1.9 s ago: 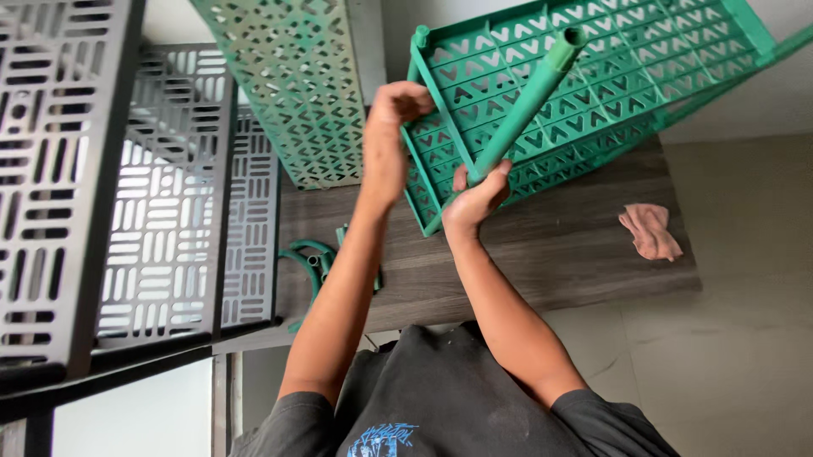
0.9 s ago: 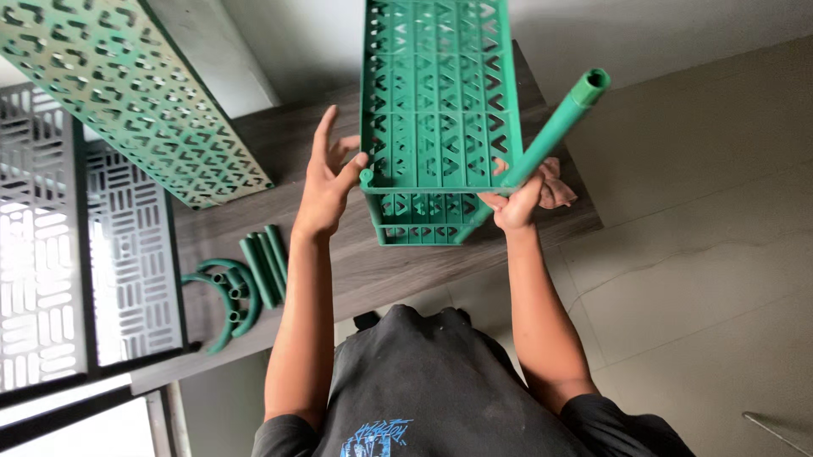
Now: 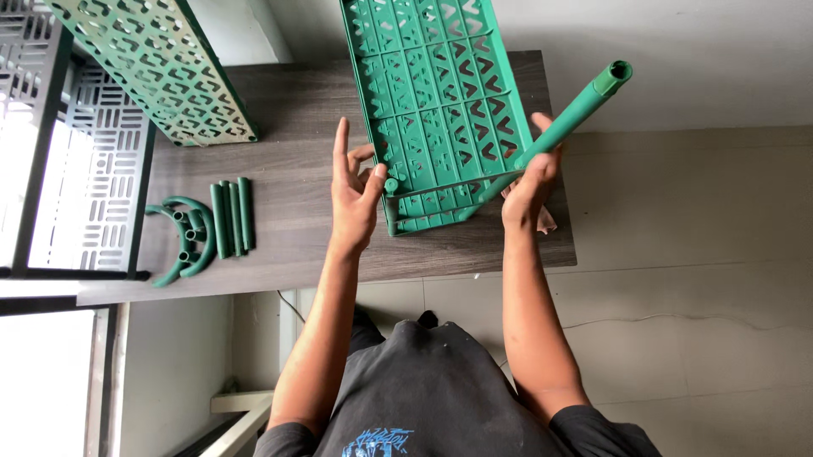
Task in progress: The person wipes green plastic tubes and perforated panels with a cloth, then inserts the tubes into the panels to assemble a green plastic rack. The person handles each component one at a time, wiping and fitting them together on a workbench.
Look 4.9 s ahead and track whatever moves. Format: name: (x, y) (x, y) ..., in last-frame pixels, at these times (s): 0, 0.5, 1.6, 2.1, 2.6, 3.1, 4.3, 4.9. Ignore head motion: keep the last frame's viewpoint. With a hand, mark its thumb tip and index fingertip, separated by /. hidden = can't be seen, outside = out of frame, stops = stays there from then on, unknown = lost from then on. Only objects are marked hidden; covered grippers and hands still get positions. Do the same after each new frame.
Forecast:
green plastic rack: (434, 108) (434, 114) (425, 140) stops
straight green plastic tube: (245, 213) (245, 213) (245, 213) (281, 201) (367, 242) (437, 260) (526, 298) (531, 316)
pink cloth: (545, 218) (545, 218) (545, 218) (545, 218) (545, 218) (516, 196) (524, 261) (517, 280)
left hand: (383, 168)/(339, 120) (376, 166)/(336, 120) (252, 266)/(250, 256) (277, 250)/(278, 239) (382, 250)/(379, 238) (421, 274)/(418, 260) (482, 283)/(474, 285) (492, 285)/(483, 284)
right hand: (551, 154)/(540, 119) (522, 139)/(523, 120) (284, 234)/(274, 217) (314, 228)/(326, 224) (419, 260)/(422, 253) (503, 211)/(514, 185) (528, 262)/(517, 281) (516, 278)/(512, 274)

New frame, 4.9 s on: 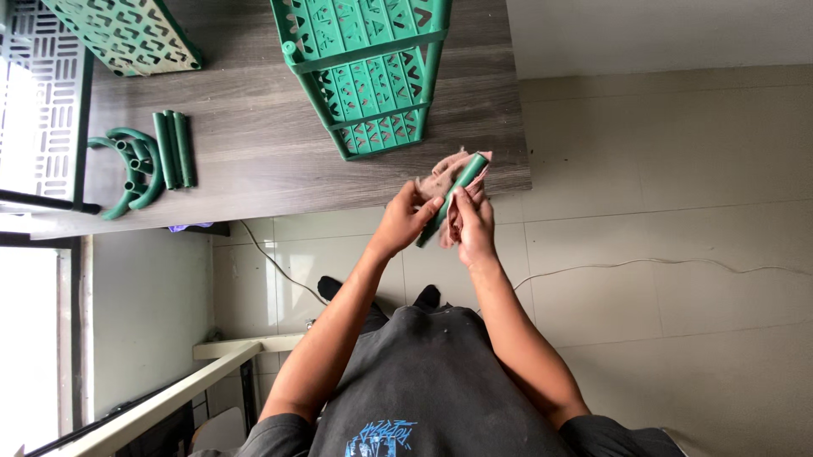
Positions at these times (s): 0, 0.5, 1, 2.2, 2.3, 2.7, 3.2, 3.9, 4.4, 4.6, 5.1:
green plastic rack: (366, 53) (366, 53) (366, 53) (366, 53) (366, 53) (366, 53) (366, 53) (366, 53) (366, 53) (366, 53) outside
straight green plastic tube: (452, 199) (416, 178) (481, 185) (375, 183) (388, 183) (385, 155) (330, 14) outside outside outside outside
pink cloth: (455, 184) (438, 186) (469, 176) (497, 158) (499, 159) (460, 132) (447, 127) stops
left hand: (434, 196)/(426, 198) (406, 175)/(408, 166) (435, 201)/(430, 205) (361, 202)/(354, 207) (354, 199)/(350, 204) (348, 188)/(357, 183) (279, 95)/(282, 82) (251, 20)/outside (263, 30)/outside (271, 31)/outside (279, 25)/outside
right hand: (458, 188)/(455, 185) (440, 208)/(448, 182) (479, 177)/(468, 174) (500, 158)/(491, 166) (499, 157)/(492, 165) (429, 155)/(428, 143) (310, 68)/(313, 30) (266, 40)/(271, 12) (314, 52)/(321, 38) (359, 71)/(367, 65) (345, 58)/(327, 50)

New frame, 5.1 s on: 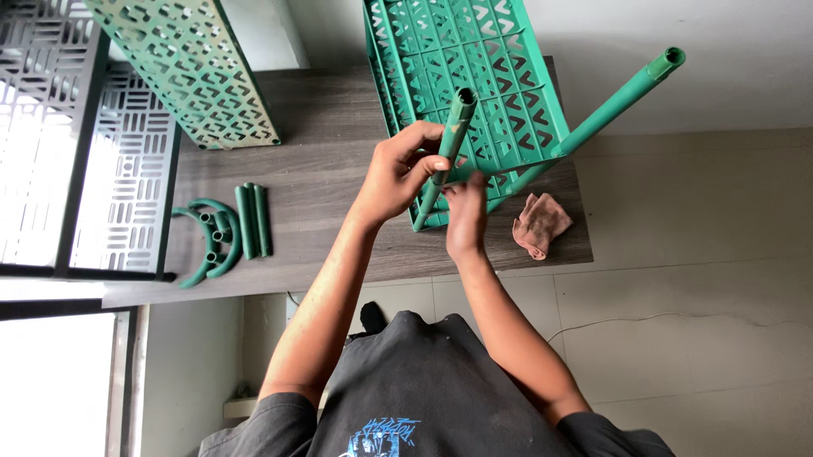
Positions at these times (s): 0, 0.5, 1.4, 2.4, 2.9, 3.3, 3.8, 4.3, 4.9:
green plastic rack: (460, 89) (480, 85) (453, 66) (459, 71) (439, 96) (444, 100) (454, 109) (471, 116) (483, 120)
straight green plastic tube: (451, 136) (499, 150) (550, 171) (516, 211) (450, 230) (403, 226) (398, 227) (388, 237) (380, 236)
left hand: (448, 161)/(449, 137) (374, 121)/(384, 108) (344, 60)/(322, 46) (375, 91)/(353, 69) (357, 144)/(359, 128) (361, 235)/(364, 204) (360, 247)/(363, 229) (347, 252)/(353, 239) (340, 247)/(343, 238)
right hand: (479, 173)/(454, 162) (504, 172)/(481, 169) (545, 155)/(521, 142) (543, 167)/(524, 156) (487, 194)/(478, 177) (449, 199)/(452, 182) (451, 205)/(457, 190) (439, 218)/(451, 202) (416, 223)/(428, 207)

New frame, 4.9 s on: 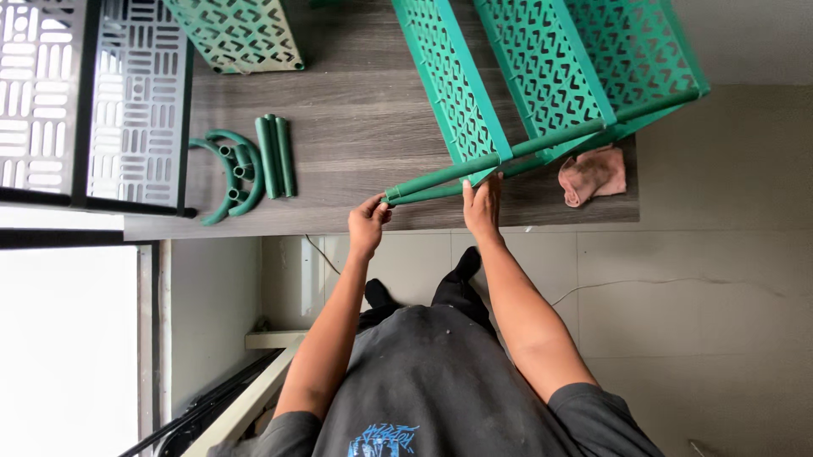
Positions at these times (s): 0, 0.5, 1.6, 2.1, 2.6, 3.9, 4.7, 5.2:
green plastic rack: (546, 70) (548, 67) (549, 71) (523, 61) (563, 49) (577, 54) (582, 10) (582, 10)
straight green plastic tube: (426, 194) (419, 197) (420, 192) (412, 196) (415, 143) (420, 161) (441, 142) (441, 142)
left hand: (383, 203)/(385, 193) (383, 204)/(383, 193) (375, 205)/(370, 193) (450, 175)/(441, 166) (450, 126)/(451, 128) (435, 168)/(431, 165) (361, 182)/(354, 174) (257, 84)/(248, 70)
right hand: (464, 182)/(478, 166) (459, 185)/(474, 166) (485, 184)/(497, 166) (574, 126)/(562, 130) (586, 118)/(566, 117) (480, 183)/(482, 160) (405, 202)/(397, 192) (351, 92)/(348, 69)

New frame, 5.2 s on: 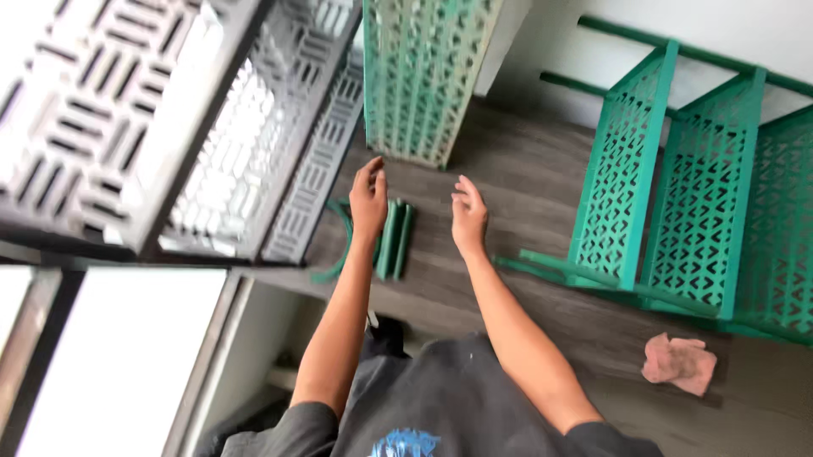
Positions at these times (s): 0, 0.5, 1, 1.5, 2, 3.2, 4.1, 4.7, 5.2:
pink cloth: (678, 363) (678, 363) (678, 363) (678, 363) (678, 363) hidden (646, 347) (557, 341) (626, 378)
dusty green perforated panel: (423, 70) (454, 37) (460, 45) (468, 39) (505, 178) (577, 379) (517, 345) (535, 340) (625, 380)
left hand: (383, 176)/(380, 161) (387, 118)/(373, 91) (392, 113)/(388, 90) (397, 108)/(390, 99) (390, 189)/(386, 177) (451, 333)/(446, 323) (418, 305)/(414, 299) (435, 285)/(435, 285) (525, 330)/(520, 331)
right hand: (455, 202)/(460, 182) (467, 150)/(489, 128) (469, 143)/(490, 122) (494, 145)/(511, 129) (509, 253)/(524, 228) (598, 421)/(593, 399) (649, 345)/(660, 356) (557, 365)/(585, 343) (618, 389)/(662, 393)

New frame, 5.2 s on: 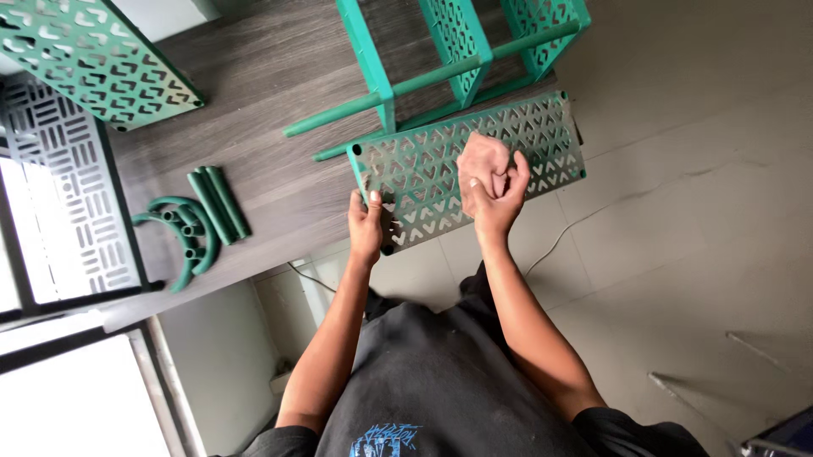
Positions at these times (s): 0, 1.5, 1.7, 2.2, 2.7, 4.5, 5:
pink cloth: (484, 169) (492, 121) (509, 116) (540, 114) (423, 169) (439, 191) (537, 142)
dusty green perforated panel: (466, 169) (498, 155) (501, 156) (493, 157) (490, 151) (484, 147) (481, 152)
left hand: (374, 192)/(377, 196) (427, 206)/(412, 189) (426, 207)/(413, 189) (421, 208)/(409, 192) (386, 182)/(400, 172) (384, 178)/(399, 176) (381, 184)/(396, 180)
right hand: (474, 181)/(502, 157) (485, 126)/(476, 122) (499, 133)/(496, 120) (519, 122)/(513, 112) (431, 179)/(416, 189) (442, 210)/(438, 202) (523, 155)/(524, 148)

